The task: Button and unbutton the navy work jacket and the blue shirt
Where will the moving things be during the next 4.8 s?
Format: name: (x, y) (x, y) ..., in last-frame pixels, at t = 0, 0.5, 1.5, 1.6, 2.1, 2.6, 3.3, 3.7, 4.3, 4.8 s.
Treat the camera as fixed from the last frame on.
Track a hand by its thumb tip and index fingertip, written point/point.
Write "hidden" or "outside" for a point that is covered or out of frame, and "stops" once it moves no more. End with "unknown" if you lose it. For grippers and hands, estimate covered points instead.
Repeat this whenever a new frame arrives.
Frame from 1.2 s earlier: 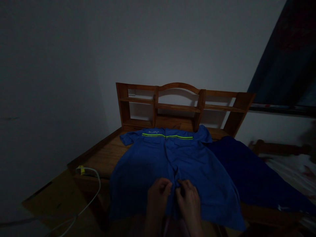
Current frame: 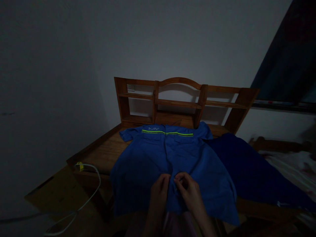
blue shirt with neon stripe: (170, 165) (170, 165) (170, 165) (170, 165) (170, 165) (170, 166) (171, 157) stops
left hand: (169, 177)/(173, 179) (170, 180)/(172, 179) (171, 182)/(170, 180) (172, 182)/(171, 180) (169, 183)/(169, 181) (125, 161)/(121, 162) (137, 143)/(134, 138) (172, 175)/(176, 174) (174, 173)/(176, 173) (175, 177)/(177, 175)
right hand: (177, 179)/(176, 179) (176, 181)/(174, 182) (177, 180)/(176, 183) (176, 179)/(176, 182) (179, 177)/(177, 180) (221, 168)/(222, 171) (214, 153)/(215, 144) (186, 180)/(180, 177) (183, 176)/(178, 172) (180, 173)/(179, 175)

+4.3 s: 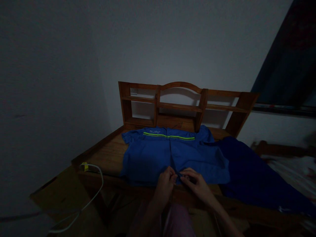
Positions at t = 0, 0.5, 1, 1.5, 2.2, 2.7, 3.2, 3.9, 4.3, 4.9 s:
left hand: (175, 175)/(176, 175) (175, 178)/(177, 177) (174, 179)/(175, 175) (174, 178)/(176, 175) (176, 174)/(176, 176) (174, 176)/(174, 177) (174, 176)/(174, 174) (178, 179)/(176, 175) (176, 177)/(176, 175) (160, 187)/(159, 183)
right hand: (183, 178)/(179, 174) (181, 175)/(179, 177) (178, 175)/(179, 176) (180, 174)/(178, 176) (178, 177)/(180, 177) (179, 176)/(179, 178) (179, 176)/(178, 178) (179, 174)/(180, 178) (179, 175)/(180, 178) (188, 168)/(188, 170)

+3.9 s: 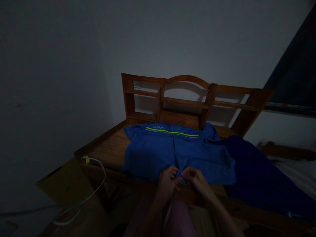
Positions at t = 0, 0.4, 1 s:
left hand: (182, 178)/(180, 173) (179, 175)/(179, 173) (163, 184)/(162, 181)
right hand: (183, 173)/(184, 176) (183, 173)/(184, 176) (193, 167)/(193, 169)

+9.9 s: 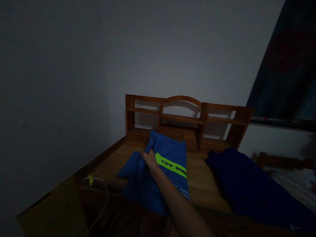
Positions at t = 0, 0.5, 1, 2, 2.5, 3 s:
blue shirt with neon stripe: (160, 174) (157, 179) (155, 179) (159, 183) (173, 184) (201, 185)
right hand: (144, 153)/(145, 148) (128, 168)/(137, 158) (176, 208)/(176, 187) (193, 213)/(191, 194) unknown

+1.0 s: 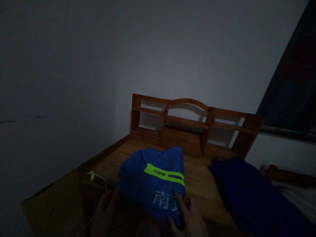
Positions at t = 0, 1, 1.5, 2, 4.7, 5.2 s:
blue shirt with neon stripe: (156, 181) (160, 186) (174, 188) (207, 193) (266, 148) (264, 200)
right hand: (175, 214)/(177, 192) (193, 222)/(192, 201) unknown

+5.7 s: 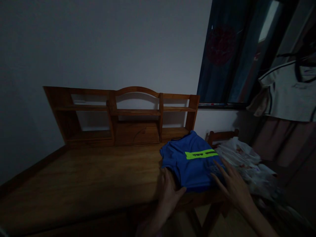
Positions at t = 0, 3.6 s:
right hand: (216, 177)/(216, 161) (171, 153)/(173, 148)

